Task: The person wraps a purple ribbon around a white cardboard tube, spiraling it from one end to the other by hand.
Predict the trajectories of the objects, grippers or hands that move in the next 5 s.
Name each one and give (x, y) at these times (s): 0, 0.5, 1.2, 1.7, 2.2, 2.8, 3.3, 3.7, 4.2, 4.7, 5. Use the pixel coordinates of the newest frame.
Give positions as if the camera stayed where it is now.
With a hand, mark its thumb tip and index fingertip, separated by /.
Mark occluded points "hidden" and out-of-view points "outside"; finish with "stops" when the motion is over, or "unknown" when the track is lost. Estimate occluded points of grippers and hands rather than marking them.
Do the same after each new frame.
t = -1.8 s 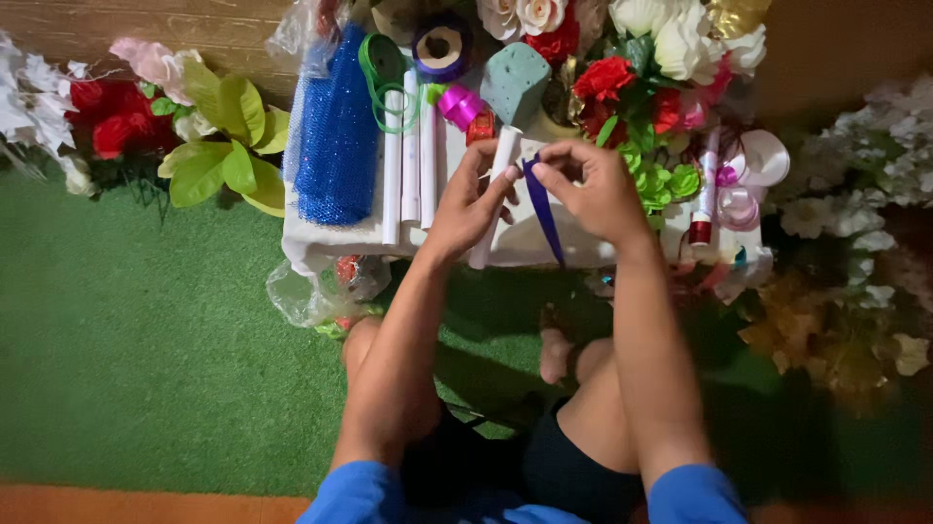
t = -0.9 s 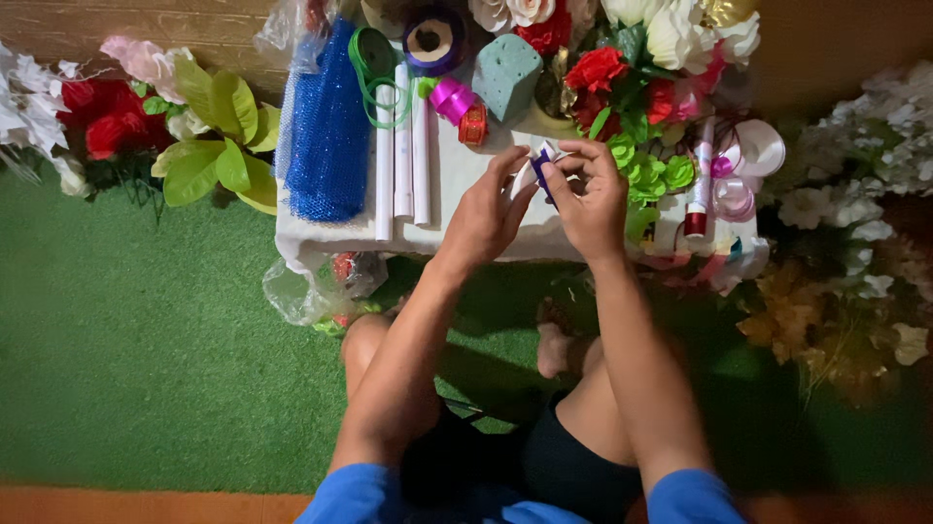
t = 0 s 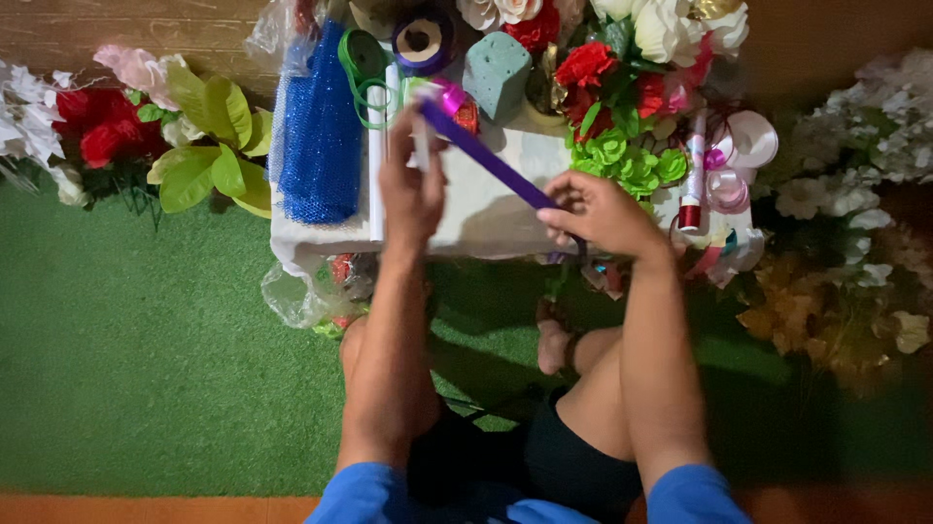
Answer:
white cardboard tube: (423, 143) (334, 158) (293, 164) (474, 169) (512, 182) (512, 182) (514, 181) (516, 181) (518, 174) stops
purple ribbon strip: (493, 164) (465, 151) (435, 133) (519, 164) (532, 172) (531, 175) (533, 178) (536, 179) (539, 167) stops
left hand: (436, 146)/(419, 103) (307, 128)/(275, 104) (260, 142)/(214, 125) (484, 181)/(488, 139) (517, 190)/(533, 158) (516, 190)/(532, 159) (518, 190)/(532, 159) (521, 192)/(535, 161) (523, 190)/(524, 140) (530, 190)/(528, 141) (531, 189)/(533, 145)
right hand: (547, 219)/(542, 201) (657, 194)/(656, 169) (646, 132)/(637, 108) (536, 195)/(537, 152) (538, 175)/(560, 158) (534, 173)/(554, 148) (538, 170)/(557, 149) (545, 170)/(562, 149) (541, 163)/(560, 149) (542, 161)/(557, 159) (539, 162)/(554, 163)

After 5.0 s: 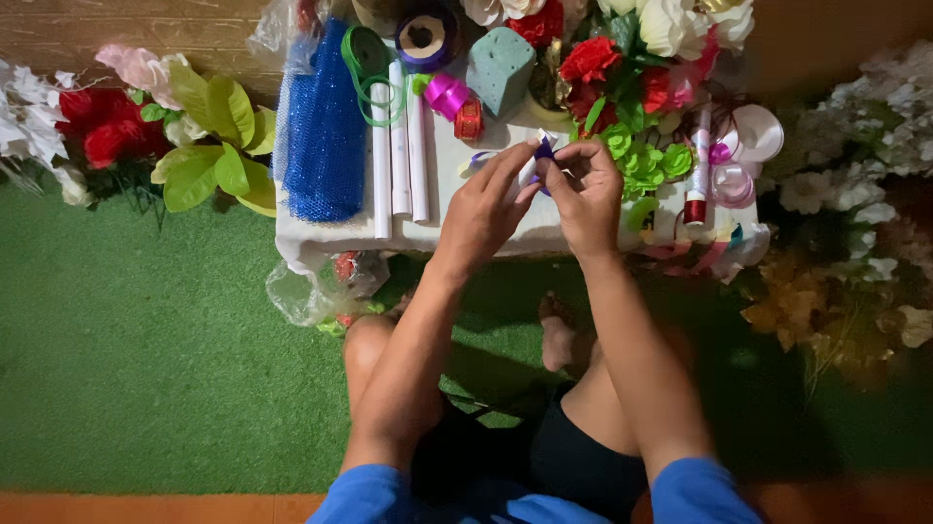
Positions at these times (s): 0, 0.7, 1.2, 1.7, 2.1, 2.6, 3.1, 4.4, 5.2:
white cardboard tube: (526, 173) (522, 178) (528, 174) (527, 178) (528, 178) (528, 179) (523, 182) (510, 193) (502, 172)
purple ribbon strip: (544, 160) (546, 160) (546, 164) (543, 178) (544, 180) (542, 182) (539, 182) (530, 158) (521, 155)
left hand: (535, 187)/(537, 142) (529, 185)/(532, 138) (535, 182)/(543, 142) (530, 185)/(547, 143) (528, 184)/(549, 144) (520, 184)/(547, 142) (517, 187)/(541, 138) (538, 193)/(514, 133) (517, 169)/(503, 136)

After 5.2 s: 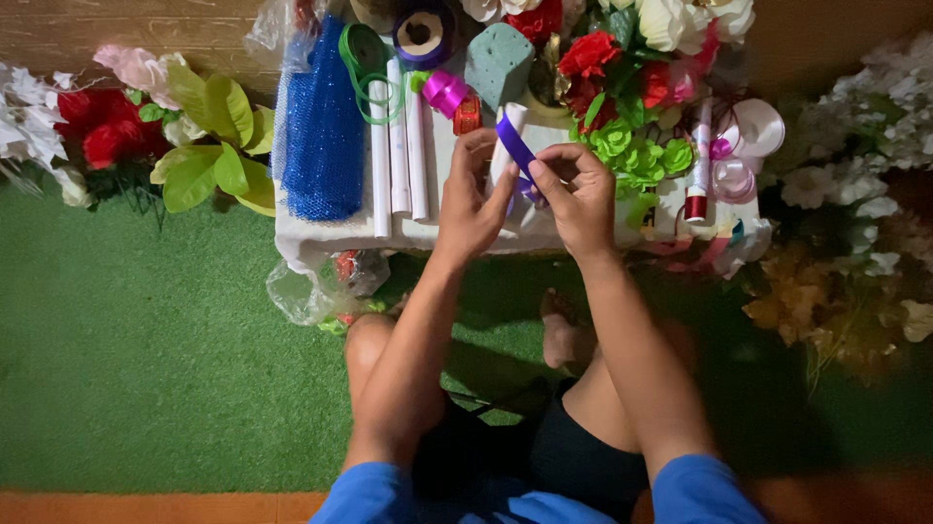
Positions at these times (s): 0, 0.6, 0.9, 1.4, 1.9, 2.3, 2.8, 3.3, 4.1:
white cardboard tube: (500, 169) (498, 178) (484, 182) (489, 184) (491, 189) (492, 189) (495, 192) (509, 206) (516, 209)
purple ribbon strip: (519, 151) (518, 155) (513, 164) (511, 168) (511, 170) (513, 170) (520, 168) (535, 171) (525, 173)
left hand: (516, 165)/(501, 132) (486, 157)/(508, 134) (476, 148)/(497, 165) (475, 148)/(501, 166) (474, 146)/(507, 170) (477, 148)/(507, 177) (482, 147)/(508, 178) (498, 151)/(525, 171) (507, 156)/(531, 156)
right hand: (533, 162)/(540, 157) (535, 163)/(541, 160) (530, 168)/(535, 163) (526, 172)/(530, 168) (526, 172)/(532, 166) (527, 170)/(533, 166) (536, 164)/(542, 158) (551, 160)/(561, 156) (530, 164)/(537, 157)

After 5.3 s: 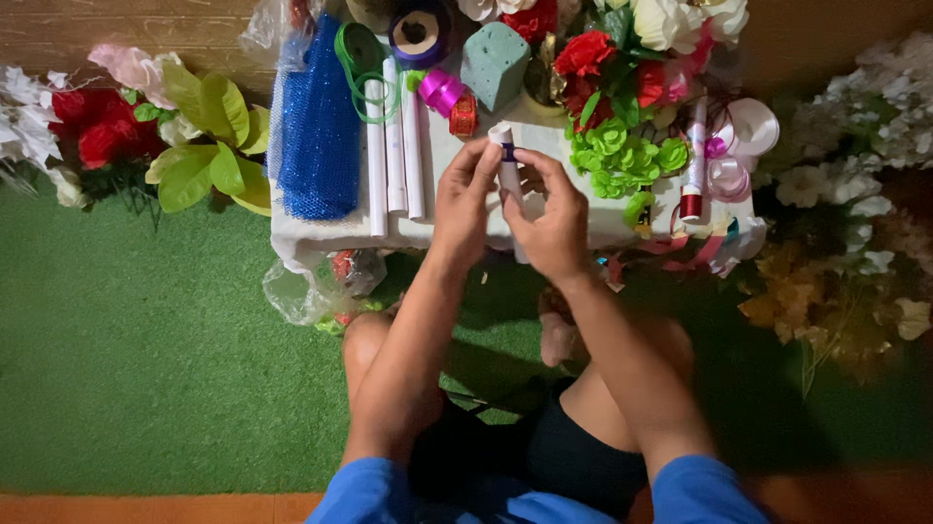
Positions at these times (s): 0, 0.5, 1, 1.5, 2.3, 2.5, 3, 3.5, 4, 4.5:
white cardboard tube: (512, 186) (532, 197) (531, 180) (525, 159) (508, 152) (507, 158) (510, 191) (509, 218) (514, 223) (518, 214)
purple ribbon strip: (509, 153) (494, 207) (495, 198) (480, 180) (523, 205) (535, 201) (535, 183) (531, 197) (513, 201) (504, 195)
left hand: (501, 149)/(511, 144) (505, 177)/(508, 149) (502, 163)/(501, 135) (472, 142)/(465, 119) (461, 137)/(454, 110) (465, 139)/(461, 110) (472, 149)/(480, 115) (475, 168)/(488, 132) (477, 165)/(490, 134) (462, 166)/(473, 130)
right hand: (508, 193)/(520, 148) (526, 207)/(522, 164) (536, 192)/(548, 142) (476, 202)/(489, 183) (510, 196)/(506, 189) (517, 190)/(512, 185) (542, 184)/(547, 180) (546, 191)/(550, 186) (523, 196)/(525, 187) (525, 191)/(515, 195)

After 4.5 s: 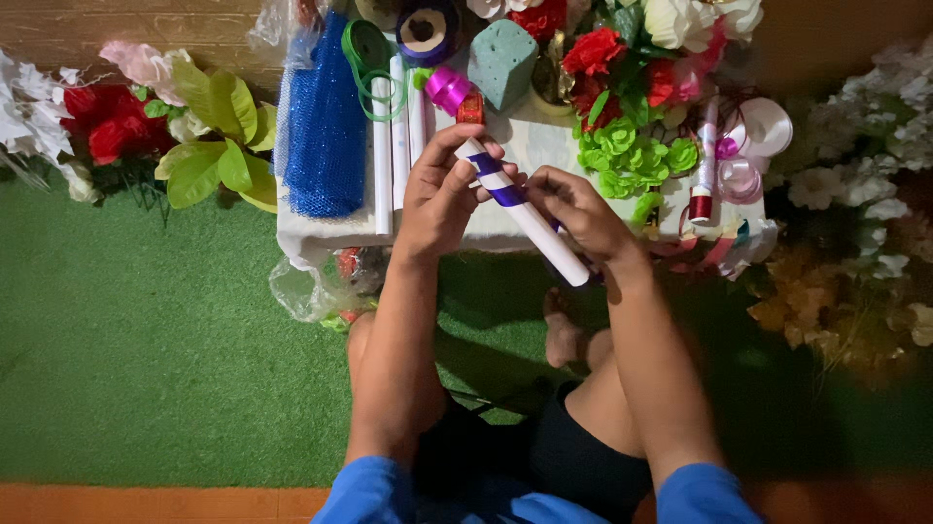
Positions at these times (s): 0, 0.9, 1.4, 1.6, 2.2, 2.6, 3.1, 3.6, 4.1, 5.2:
white cardboard tube: (523, 214) (533, 191) (532, 190) (531, 190) (531, 193) (515, 167) (474, 142) (473, 167) (487, 198) (455, 138)
purple ribbon strip: (510, 195) (524, 180) (522, 179) (521, 178) (521, 182) (503, 190) (477, 182) (513, 184) (505, 203) (491, 178)
left hand: (468, 165)/(479, 129) (500, 157)/(503, 122) (502, 155)/(505, 118) (495, 155)/(504, 118) (505, 157)/(499, 123) (475, 136)/(460, 101) (420, 128)/(400, 99) (443, 138)/(427, 99) (446, 149)/(441, 107) (383, 126)/(366, 103)
right hand: (532, 191)/(521, 195) (517, 192)/(523, 155) (524, 185)/(522, 149) (524, 187)/(520, 150) (521, 188)/(519, 153) (533, 182)/(546, 152) (487, 215)/(493, 203) (538, 188)/(541, 188) (525, 194)/(525, 187) (502, 203)/(483, 223)

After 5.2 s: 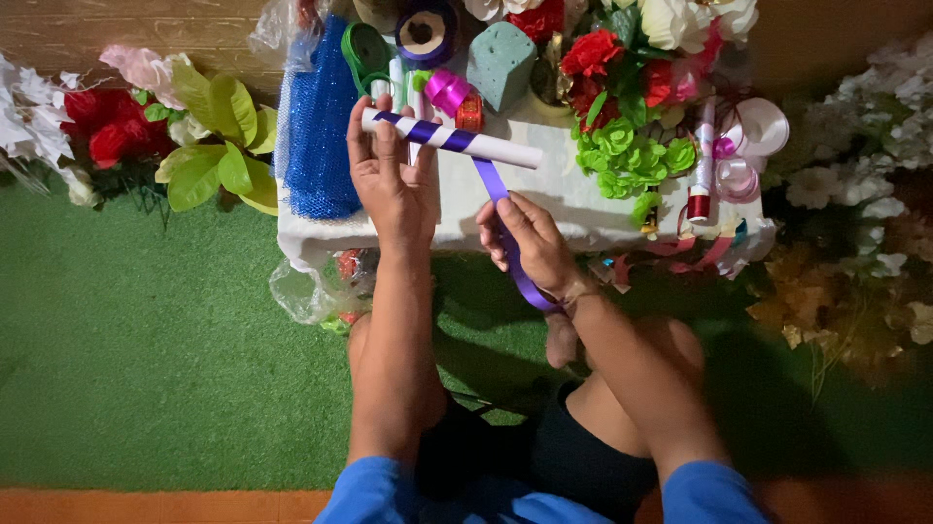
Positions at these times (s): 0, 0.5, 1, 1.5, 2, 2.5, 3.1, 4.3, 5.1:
white cardboard tube: (453, 140) (451, 139) (477, 156) (459, 148) (458, 139) (454, 142) (452, 139) (442, 174) (483, 185)
purple ribbon strip: (490, 179) (460, 141) (524, 174) (500, 164) (500, 149) (496, 152) (498, 148) (494, 206) (472, 187)
left hand: (382, 128)/(365, 105) (388, 128)/(363, 103) (427, 133)/(406, 101) (390, 129)/(375, 99) (387, 132)/(369, 105) (378, 133)/(365, 107) (383, 130)/(363, 106) (380, 131)/(376, 95) (453, 147)/(443, 114)
right hand: (501, 204)/(482, 224) (576, 162)/(538, 147) (627, 158)/(578, 128) (523, 188)/(522, 165) (518, 182)/(518, 172) (519, 189)/(528, 182) (544, 181)/(537, 169) (541, 207)/(517, 182) (519, 211)/(511, 170)

